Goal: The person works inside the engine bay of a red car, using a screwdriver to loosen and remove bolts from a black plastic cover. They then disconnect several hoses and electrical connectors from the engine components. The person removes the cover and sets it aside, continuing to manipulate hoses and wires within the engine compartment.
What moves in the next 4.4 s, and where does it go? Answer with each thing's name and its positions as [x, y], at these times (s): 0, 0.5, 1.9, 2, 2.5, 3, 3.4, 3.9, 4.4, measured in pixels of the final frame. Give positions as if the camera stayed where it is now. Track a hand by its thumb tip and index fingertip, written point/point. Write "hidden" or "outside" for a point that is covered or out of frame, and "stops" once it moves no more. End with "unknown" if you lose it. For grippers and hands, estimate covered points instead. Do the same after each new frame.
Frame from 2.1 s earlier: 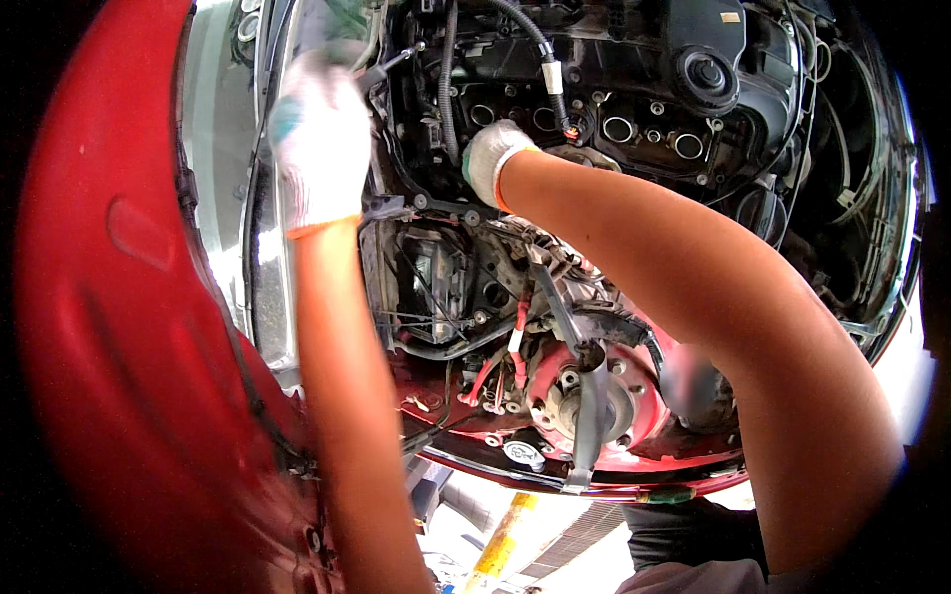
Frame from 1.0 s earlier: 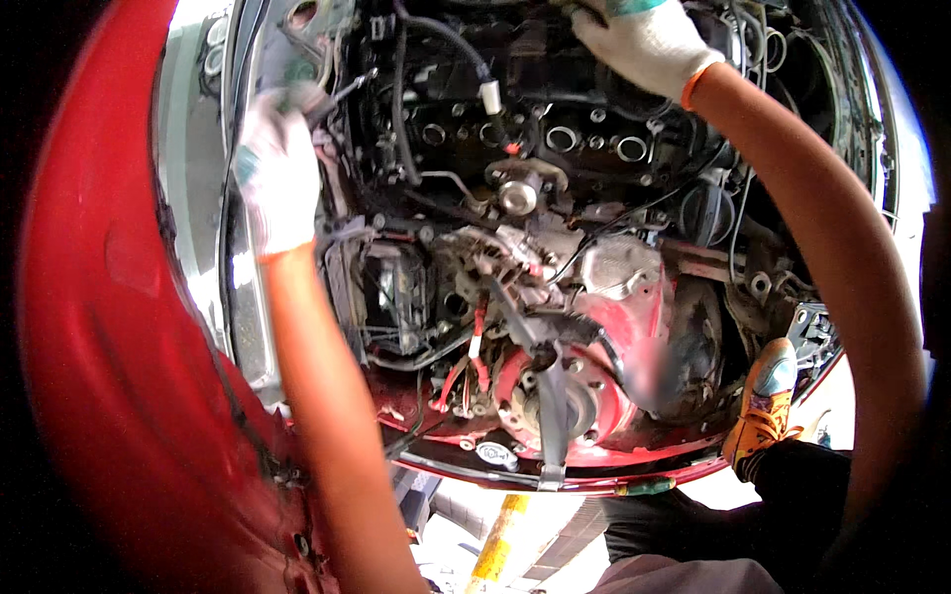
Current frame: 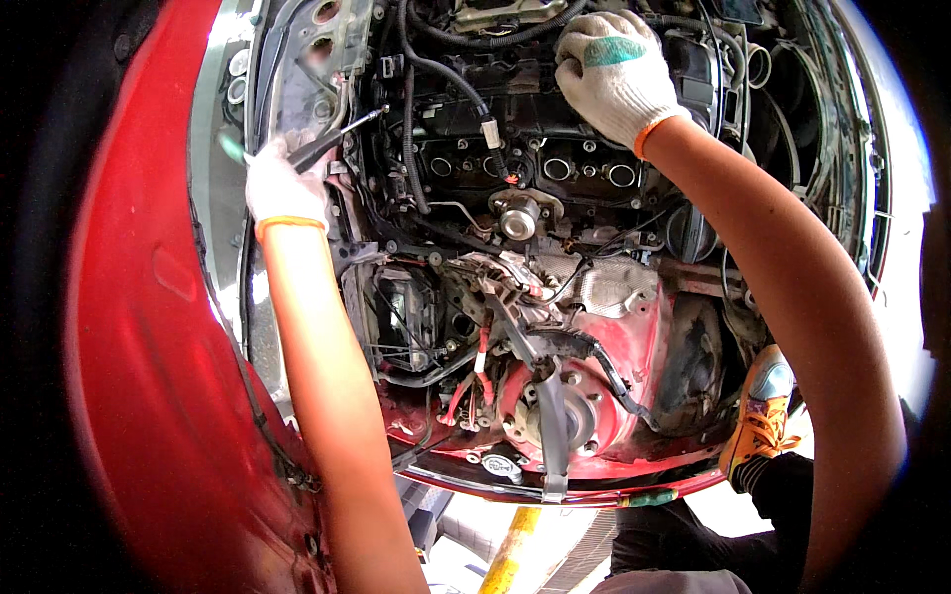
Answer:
black-handled ratchet with green-tipped extension: [302, 156] [300, 135] [322, 146] [333, 139] [336, 203] [507, 51] [578, 27] [585, 18] [585, 20]
slim metal wrench: [351, 126] [364, 126] [361, 125] [369, 118] [394, 173] [321, 77] hidden hidden hidden
black corrugated hose: [409, 144] [409, 144] [409, 144] [409, 144] [409, 144] [409, 144] [397, 90] [407, 65] [399, 51]
left hand: [290, 130]/[293, 119] [320, 134]/[319, 114] [271, 116]/[288, 108] [277, 111]/[296, 103] [253, 165]/[277, 143] [377, 80]/[382, 85] [404, 87]/[393, 84] [410, 65]/[396, 57] [387, 48]/[379, 54]
right hand: [572, 60]/[575, 55] [582, 60]/[582, 54] [580, 64]/[582, 61] [581, 61]/[585, 59] [565, 58]/[573, 49] [543, 93]/[559, 74] [593, 52]/[605, 37] stops

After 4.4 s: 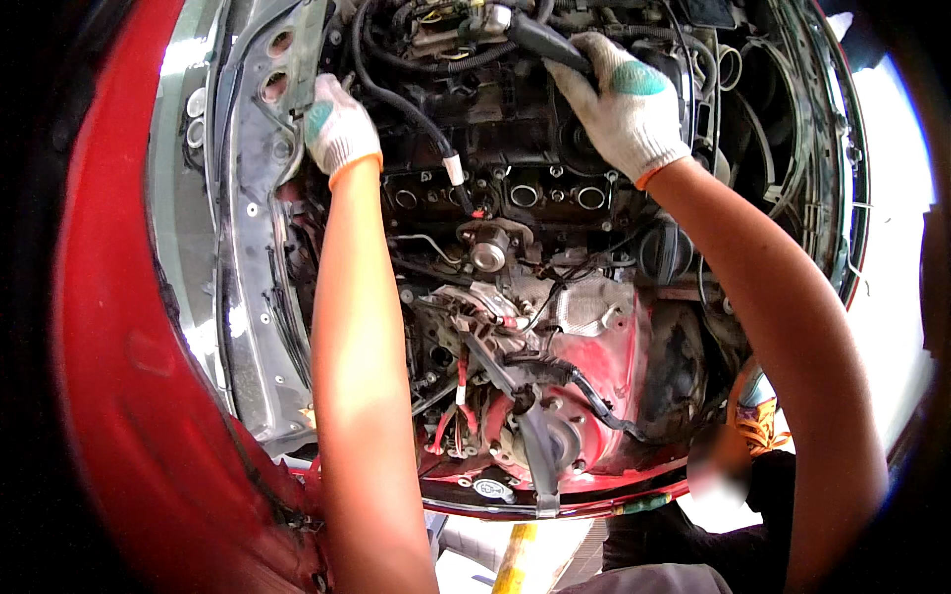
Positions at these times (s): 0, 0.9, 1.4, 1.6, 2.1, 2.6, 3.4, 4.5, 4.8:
black-handled ratchet with green-tipped extension: [538, 37] [531, 45] [541, 43] [548, 53] [507, 89] [507, 102] [506, 96] [515, 90] [502, 101]
black corrugated hose: [346, 83] [323, 154] [330, 172] [330, 162] stops
left hand: [334, 81]/[327, 86] [343, 192]/[324, 177] [345, 222]/[332, 218] [346, 218]/[343, 216] [355, 261]/[338, 231] [390, 251]/[384, 244] [360, 241]/[321, 230] [393, 255]/[345, 247] [386, 264]/[336, 244]
right hand: [551, 73]/[567, 54] [550, 75]/[564, 58] [551, 67]/[570, 61] [555, 68]/[576, 62] [553, 105]/[562, 78] [549, 113]/[548, 82] [554, 109]/[566, 86] [558, 109]/[569, 85] [548, 110]/[546, 76]

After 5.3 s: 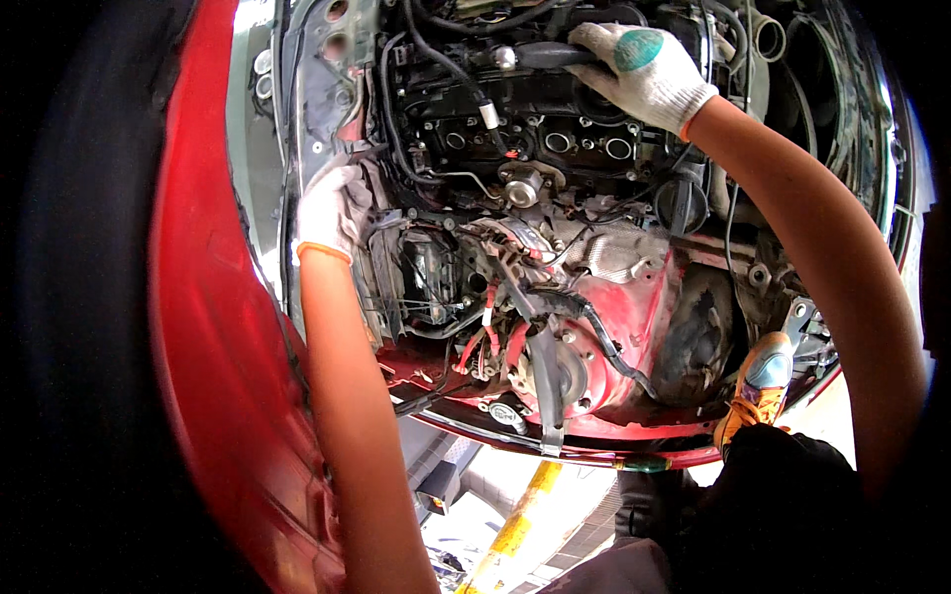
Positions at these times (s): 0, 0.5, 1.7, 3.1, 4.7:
black-handled ratchet with green-tipped extension: [541, 55] [542, 52] [529, 53] [522, 56] [549, 68]
left hand: [350, 169]/[349, 154] [381, 146]/[372, 125] [390, 196]/[399, 176] [405, 198]/[414, 188] [470, 205]/[457, 210]

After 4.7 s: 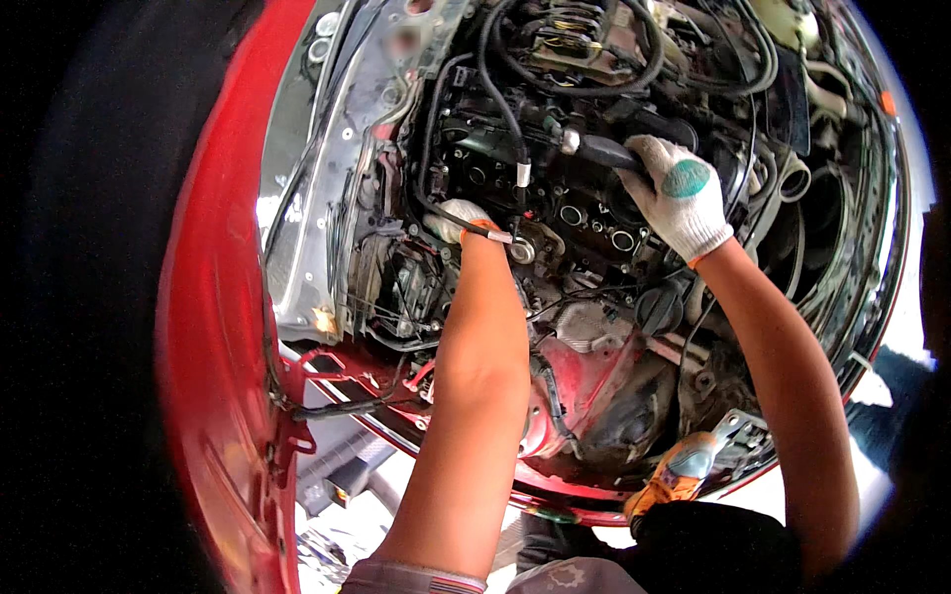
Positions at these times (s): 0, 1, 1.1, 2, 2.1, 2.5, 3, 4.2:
left hand: [468, 231]/[454, 231] [462, 201]/[444, 209] [463, 201]/[446, 209] [470, 210]/[452, 218] [470, 210]/[453, 218] [470, 212]/[451, 221] [475, 211]/[458, 220] [466, 204]/[446, 214]

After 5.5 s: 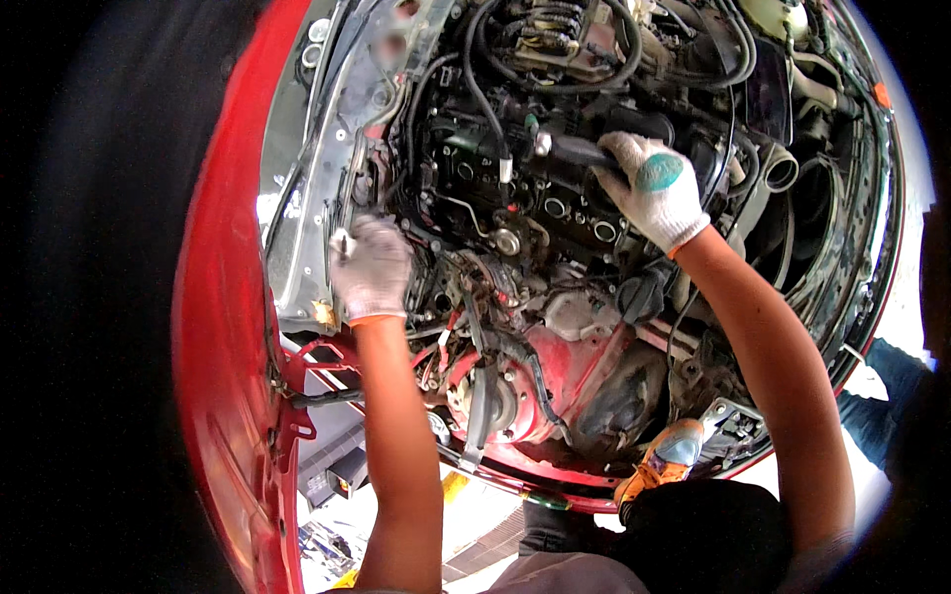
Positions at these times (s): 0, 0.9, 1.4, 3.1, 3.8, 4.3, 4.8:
black-handled ratchet with green-tipped extension: [576, 151] [437, 455] [435, 435] [468, 526] [468, 526] hidden hidden
slim metal wrench: [343, 245] hidden hidden hidden hidden [414, 436] [414, 436]
left hand: [341, 230]/[353, 222] [415, 452]/[407, 424] [419, 428]/[413, 409] [516, 316]/[489, 276] [500, 353]/[470, 328] [497, 378]/[479, 368] [502, 392]/[478, 370]
right hand: [600, 170]/[606, 146] [471, 458]/[466, 440] [491, 456]/[475, 438] [501, 560]/[497, 558] [683, 463]/[693, 453] [738, 366]/[733, 375] [741, 374]/[744, 372]

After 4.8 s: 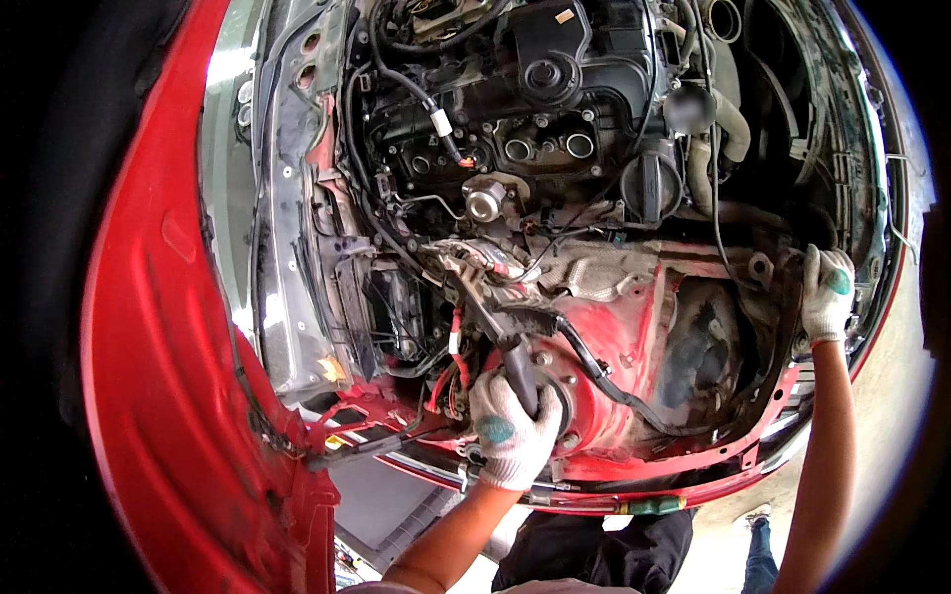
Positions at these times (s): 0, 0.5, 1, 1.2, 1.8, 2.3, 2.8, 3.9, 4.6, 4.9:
left hand: [547, 392]/[509, 374] [549, 396]/[514, 378] [568, 402]/[529, 371] [568, 408]/[538, 380] [563, 403]/[528, 370] [564, 411]/[524, 372] [563, 408]/[525, 373] [492, 419]/[491, 389] [380, 230]/[377, 229] [384, 226]/[376, 229]
right hand: [813, 252]/[814, 251] [816, 265]/[818, 264] [642, 301]/[638, 286] [418, 252]/[412, 245] [426, 255]/[427, 255] [417, 255]/[417, 250] [400, 234]/[408, 234] [417, 250]/[424, 243] [410, 236]/[407, 228] [410, 259]/[414, 263]

